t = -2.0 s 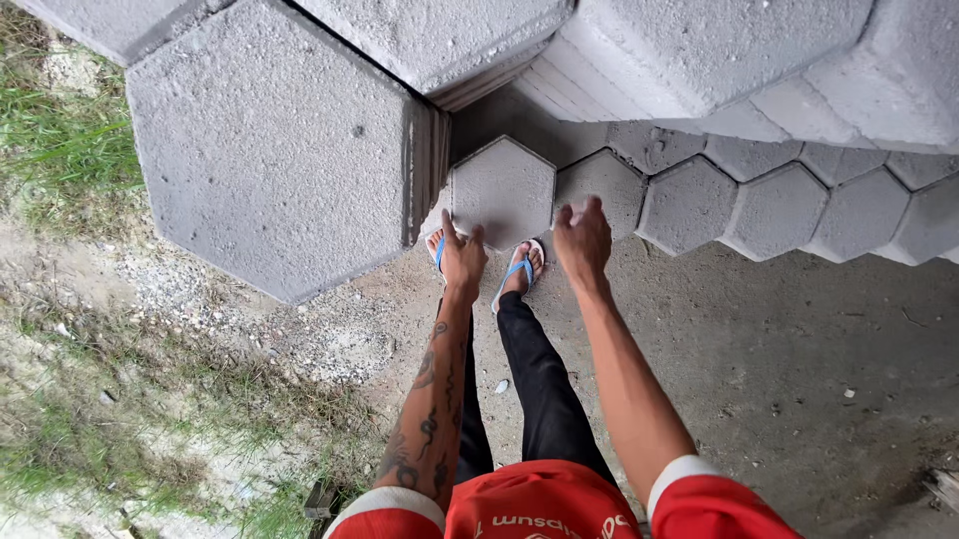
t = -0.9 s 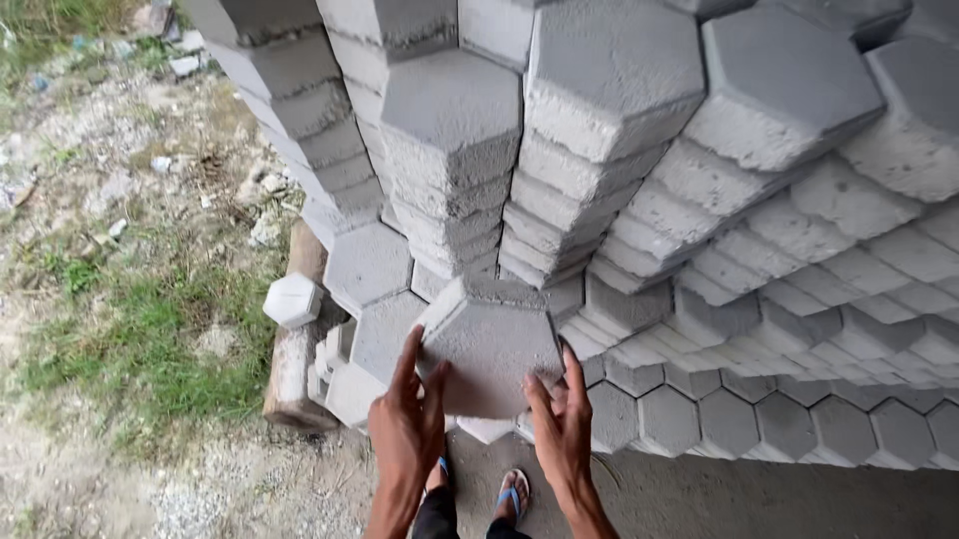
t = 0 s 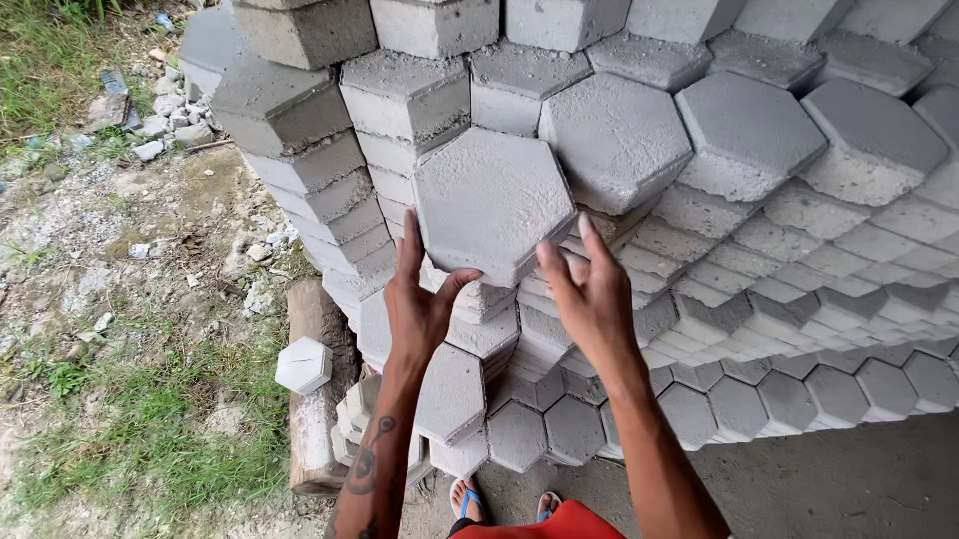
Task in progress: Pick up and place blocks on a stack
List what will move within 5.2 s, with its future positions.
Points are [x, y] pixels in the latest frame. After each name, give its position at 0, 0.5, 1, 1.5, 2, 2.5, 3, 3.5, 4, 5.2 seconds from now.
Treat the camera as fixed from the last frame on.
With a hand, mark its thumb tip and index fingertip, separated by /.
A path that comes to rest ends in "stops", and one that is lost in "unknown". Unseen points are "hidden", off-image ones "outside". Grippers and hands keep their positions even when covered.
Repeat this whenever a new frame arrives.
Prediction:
gray hexagonal concrete paver: [491, 202] [476, 150] [476, 157] hidden hidden hidden hidden hidden hidden hidden
gray hexagonal concrete paver: [447, 392] [447, 392] [447, 392] [447, 392] [440, 387] [426, 397] [422, 404] [372, 340] [375, 298] [378, 280]
left hand: [480, 271]/[404, 202] [457, 210]/[399, 141] [438, 211]/[401, 162] [423, 422]/[395, 401] [404, 396]/[398, 394] [391, 388]/[395, 389] [389, 393]/[386, 379] [337, 323]/[338, 311] [333, 283]/[339, 273] [330, 281]/[330, 269]
right hand: [542, 247]/[589, 217] [469, 222]/[525, 192] [482, 215]/[520, 186] [478, 398]/[487, 387] [479, 407]/[487, 403] [450, 422]/[459, 426] [448, 406]/[463, 412] [381, 340]/[414, 348] [384, 295]/[407, 301] [384, 315]/[397, 300]

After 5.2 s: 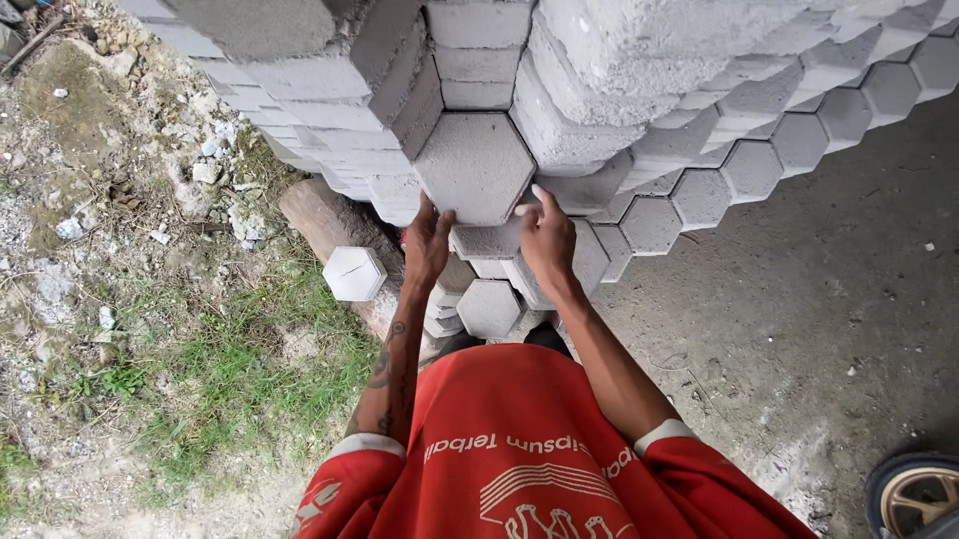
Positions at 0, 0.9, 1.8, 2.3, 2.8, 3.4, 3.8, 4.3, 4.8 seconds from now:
gray hexagonal concrete paver: [581, 262] [581, 262] [581, 262] [581, 262] [566, 279] [587, 292] [589, 299] [493, 218] [471, 164]
left hand: [454, 202]/[427, 183] [446, 212]/[430, 192] [415, 210]/[419, 186] [431, 254]/[439, 241] [529, 292]/[520, 294] [555, 298]/[522, 281] [547, 302]/[524, 290] [437, 215]/[418, 203] [471, 244]/[415, 186]
right hand: [534, 214]/[533, 188] [527, 197]/[522, 206] [508, 183]/[489, 146] [599, 235]/[603, 221] [598, 292]/[601, 291] [607, 286]/[610, 283] [610, 294]/[619, 288] [536, 209]/[550, 197] [479, 242]/[534, 191]

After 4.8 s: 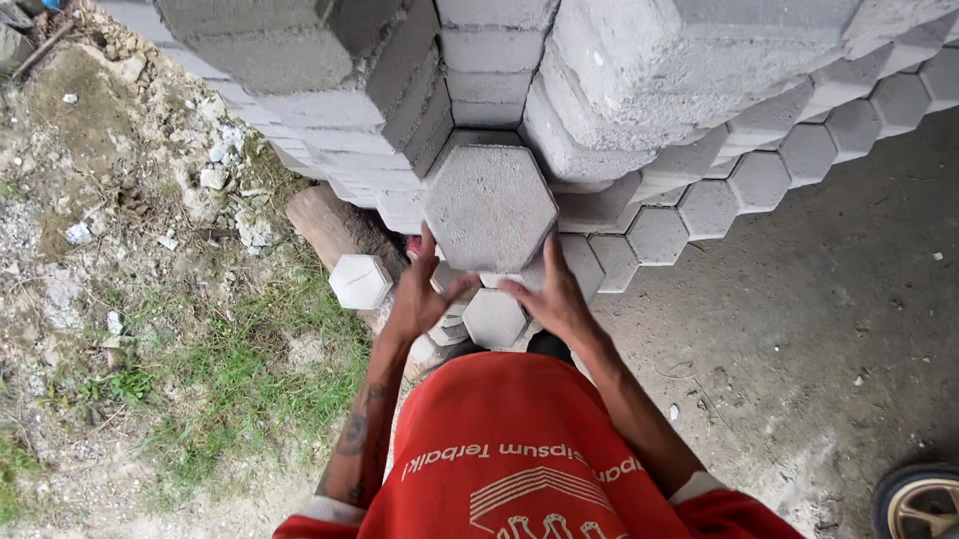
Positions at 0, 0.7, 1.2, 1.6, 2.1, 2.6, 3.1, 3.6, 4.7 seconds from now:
gray hexagonal concrete paver: [490, 207] [492, 159] [528, 184] [528, 184] [528, 184] [528, 184] [528, 184] hidden hidden
gray hexagonal concrete paver: [581, 266] [581, 266] [581, 266] [578, 295] [575, 301] [600, 331] [512, 249] [493, 204] [497, 177]
left hand: [485, 275]/[429, 215] [475, 237]/[427, 193] [516, 318]/[514, 308] [538, 320]/[517, 303] [537, 314]/[522, 298] [536, 352]/[516, 325] [436, 242]/[425, 212] [487, 292]/[425, 227] [512, 320]/[506, 310]
right hand: [494, 274]/[548, 220] [505, 238]/[538, 194] [590, 275]/[609, 264] [590, 322]/[596, 324] [599, 289]/[600, 281] [633, 322]/[632, 300] [564, 240]/[581, 204] [511, 291]/[567, 227] [587, 292]/[586, 282]

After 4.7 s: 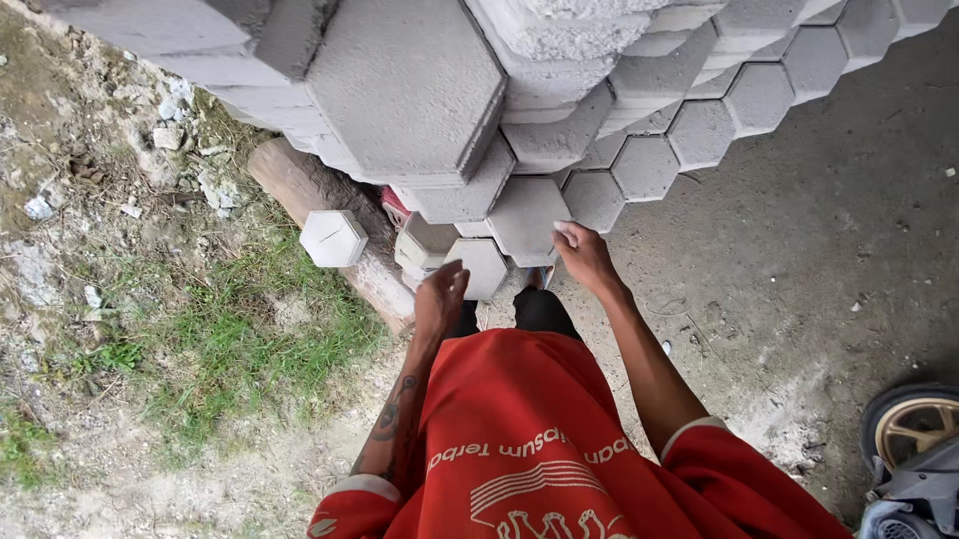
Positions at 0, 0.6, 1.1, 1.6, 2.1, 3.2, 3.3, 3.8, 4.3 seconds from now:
gray hexagonal concrete paver: [529, 216] [530, 231] [533, 252] [486, 243] [410, 112] [390, 41] stops
gray hexagonal concrete paver: hidden [520, 208] [520, 208] [520, 208] [520, 208] [520, 208] [520, 208] [525, 211] [523, 233]
left hand: [470, 270]/[464, 259] [513, 250]/[491, 240] [506, 263]/[490, 247] [431, 296]/[392, 262] [334, 158]/[284, 106] [392, 164]/[294, 104] [377, 175]/[310, 143] [518, 267]/[508, 265] [504, 245]/[487, 236]
right hand: [550, 235]/[550, 224] [554, 236]/[566, 238] [563, 247]/[573, 235] [569, 265]/[576, 207] [496, 136]/[513, 74] [454, 157]/[485, 89] [506, 164]/[504, 124] [558, 196]/[567, 188] [555, 236]/[569, 220]

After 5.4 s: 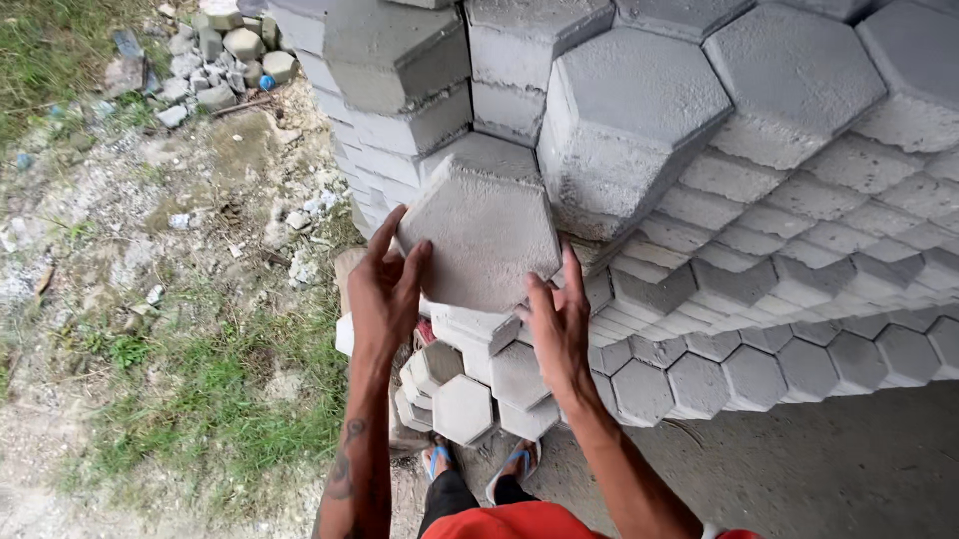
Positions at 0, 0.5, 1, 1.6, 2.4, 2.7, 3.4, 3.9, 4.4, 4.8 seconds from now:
gray hexagonal concrete paver: [479, 240] [472, 194] [468, 184] [483, 153] hidden hidden hidden [459, 136] [459, 136] hidden
gray hexagonal concrete paver: [520, 374] [520, 374] [520, 374] [520, 374] [520, 374] [521, 375] [522, 390] [527, 399] [487, 190] [480, 154]
left hand: [427, 246]/[404, 210] [407, 180]/[392, 167] [431, 242]/[392, 180] [441, 198]/[405, 135] [492, 402]/[488, 400] [502, 379]/[499, 387] [510, 386]/[494, 376] [499, 396]/[484, 368] [403, 188]/[391, 149] [406, 144]/[382, 111]
right hand: [526, 273]/[559, 237] [498, 210]/[548, 188] [454, 240]/[517, 214] [464, 201]/[520, 177] [556, 387]/[564, 388] [540, 374]/[551, 374] [542, 381]/[553, 375] [565, 416]/[579, 400] [536, 258]/[570, 222] [537, 172]/[559, 152]

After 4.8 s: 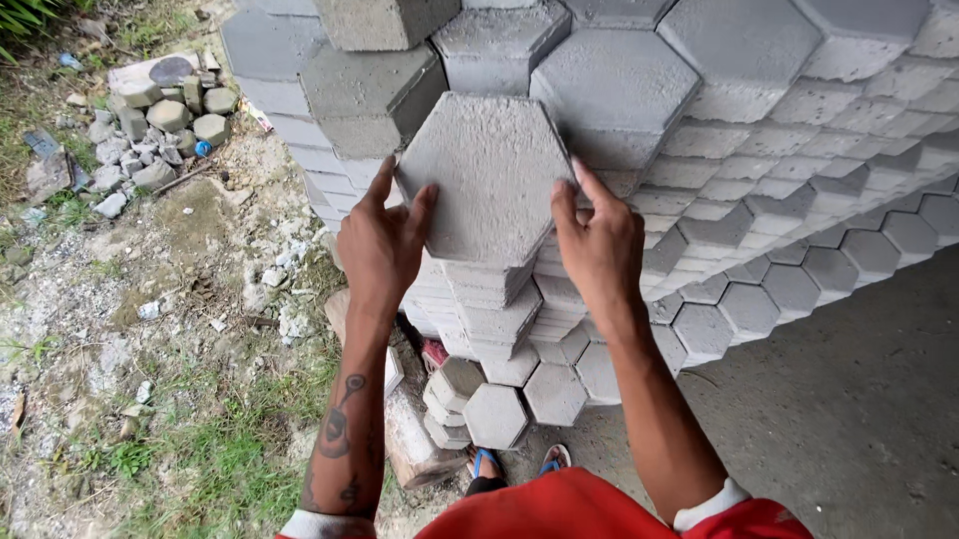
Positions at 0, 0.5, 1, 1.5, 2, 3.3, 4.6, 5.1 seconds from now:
gray hexagonal concrete paver: [484, 180] [489, 174] [474, 148] [457, 134] hidden hidden hidden hidden
left hand: [435, 191]/[397, 164] [474, 246]/[407, 189] [468, 203]/[399, 146] [535, 346]/[526, 330] [853, 411]/[844, 405] outside outside outside
right hand: [563, 187]/[574, 163] [500, 247]/[549, 195] [491, 203]/[526, 165] [663, 355]/[650, 344] outside/[947, 425] outside outside outside

